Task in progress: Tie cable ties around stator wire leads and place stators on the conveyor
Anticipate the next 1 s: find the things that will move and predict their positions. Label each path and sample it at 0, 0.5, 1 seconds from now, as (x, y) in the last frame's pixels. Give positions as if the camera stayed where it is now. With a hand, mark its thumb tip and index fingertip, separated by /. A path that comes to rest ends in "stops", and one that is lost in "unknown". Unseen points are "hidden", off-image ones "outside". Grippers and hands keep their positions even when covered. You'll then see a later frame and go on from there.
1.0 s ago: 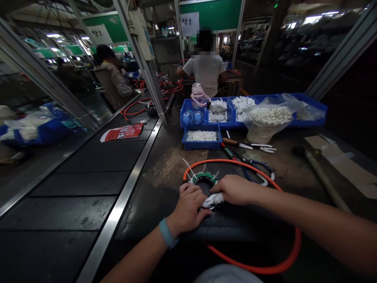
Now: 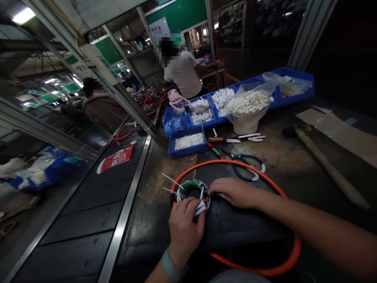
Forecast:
right hand: (221, 193)/(209, 197) (207, 191)/(205, 194) (203, 202)/(205, 205)

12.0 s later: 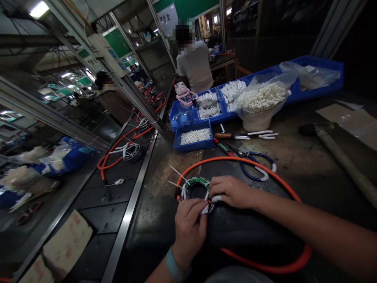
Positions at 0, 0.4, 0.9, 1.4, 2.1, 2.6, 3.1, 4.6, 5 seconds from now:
left hand: (202, 210)/(209, 203) (208, 210)/(208, 202) (205, 206)/(206, 208) (209, 216)/(206, 199) (210, 216)/(206, 201) (203, 211)/(207, 205) (204, 208)/(208, 205) (206, 213)/(207, 211) (205, 210)/(209, 205)
right hand: (213, 197)/(209, 200) (213, 196)/(209, 201) (208, 192)/(206, 196) (214, 202)/(210, 206) (211, 211)/(207, 207) (209, 206)/(208, 207) (209, 197)/(205, 201) (270, 275)/(254, 267) (272, 270)/(262, 274)

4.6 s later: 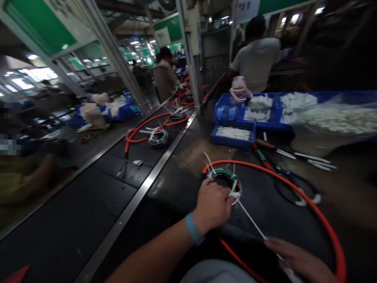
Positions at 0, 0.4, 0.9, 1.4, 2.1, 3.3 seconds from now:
white cable tie: (252, 221) (251, 224) (240, 197) (238, 193) (241, 198) (239, 196)
left hand: (232, 198)/(232, 198) (233, 196)/(236, 194) (232, 195)/(240, 188) (232, 196)/(244, 193) (233, 195)/(243, 193) (231, 195)/(232, 195)
right hand: (284, 278)/(274, 262) (287, 276)/(279, 272) (242, 203)/(243, 201) (238, 201)/(245, 199) (242, 208)/(249, 202) (238, 197)/(243, 201)

